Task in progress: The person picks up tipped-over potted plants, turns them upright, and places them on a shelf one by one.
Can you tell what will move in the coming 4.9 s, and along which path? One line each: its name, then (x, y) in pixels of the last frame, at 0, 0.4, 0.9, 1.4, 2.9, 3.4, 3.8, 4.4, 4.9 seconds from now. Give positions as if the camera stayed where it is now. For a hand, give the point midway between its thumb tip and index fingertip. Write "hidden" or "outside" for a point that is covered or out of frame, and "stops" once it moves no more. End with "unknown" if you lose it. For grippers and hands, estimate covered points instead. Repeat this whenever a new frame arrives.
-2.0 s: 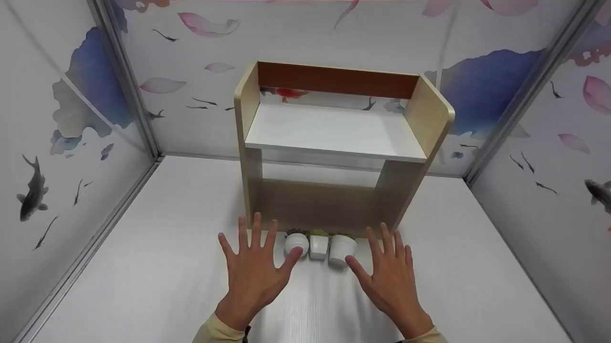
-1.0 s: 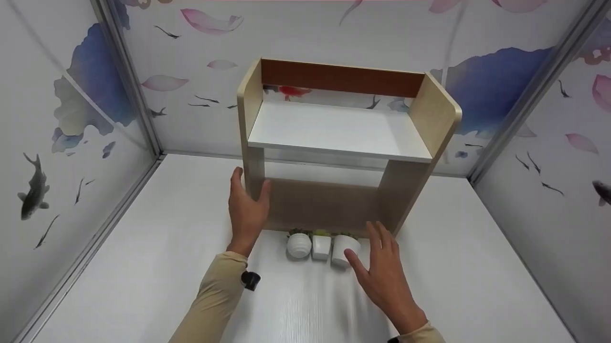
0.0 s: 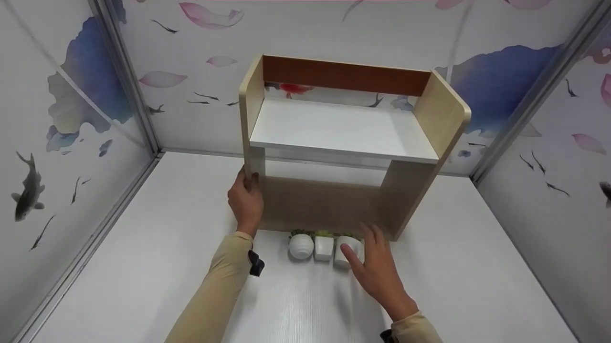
green succulent in a large tapered white pot: (347, 250) (347, 250) (348, 248) (349, 250) (362, 225) (375, 208) (389, 185) (393, 182) (401, 163)
right hand: (355, 235) (352, 236) (354, 238) (356, 241) (367, 221) (380, 205) (395, 185) (398, 187) (405, 168)

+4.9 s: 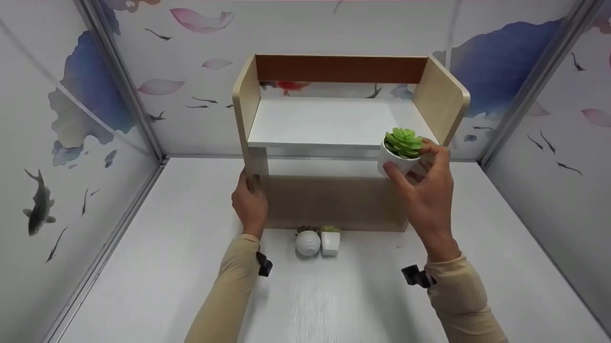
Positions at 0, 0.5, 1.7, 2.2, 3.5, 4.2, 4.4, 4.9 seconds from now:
green succulent in a large tapered white pot: (400, 153) (409, 120) (405, 107) (401, 114) stops
right hand: (405, 158) (414, 125) (410, 109) (406, 115) (404, 117) (412, 105) (414, 106) (397, 142)

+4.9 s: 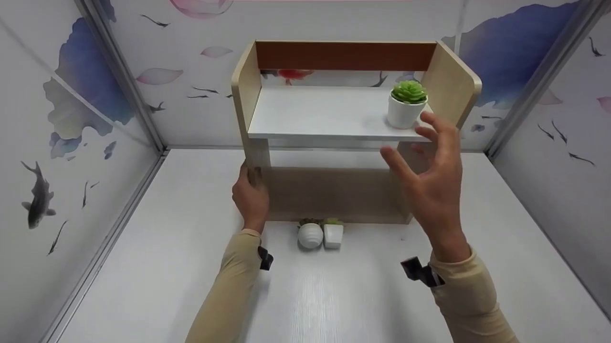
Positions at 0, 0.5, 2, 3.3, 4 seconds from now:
yellow-green succulent in a square white pot: (333, 233) (333, 233) (333, 234) (337, 235) (344, 239)
right hand: (404, 133) (380, 167) (339, 225) (343, 230) (349, 241)

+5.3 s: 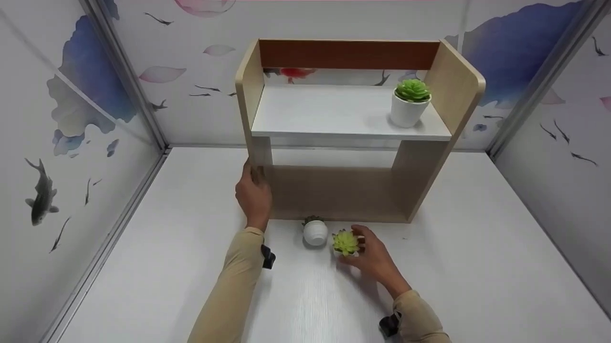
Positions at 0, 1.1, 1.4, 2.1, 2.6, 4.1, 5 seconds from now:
yellow-green succulent in a square white pot: (346, 246) (346, 245) (348, 240) (353, 214) (361, 183) (374, 64) (357, 104)
right hand: (348, 242) (346, 245) (349, 240) (353, 216) (362, 185) (375, 66) (360, 101)

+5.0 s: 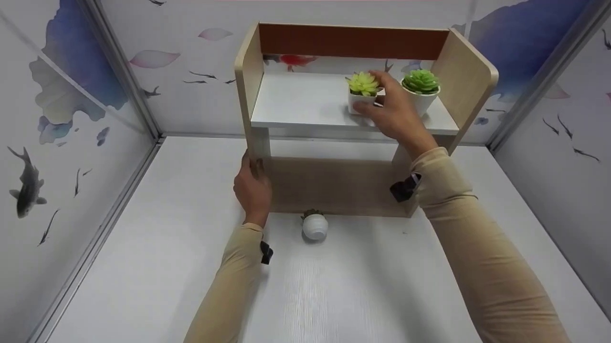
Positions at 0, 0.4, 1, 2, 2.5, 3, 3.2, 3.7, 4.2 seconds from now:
right hand: (365, 92) (365, 92) (366, 89) (371, 81) (346, 127) (329, 173) (327, 186) (323, 204) (316, 214)

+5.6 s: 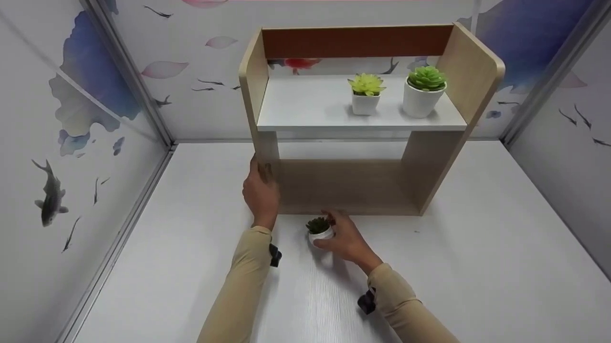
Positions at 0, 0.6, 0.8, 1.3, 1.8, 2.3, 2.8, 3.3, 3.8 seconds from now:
right hand: (321, 227) (323, 236) (322, 240) (319, 240) (322, 234) (318, 236) (316, 241) (316, 239) (318, 229)

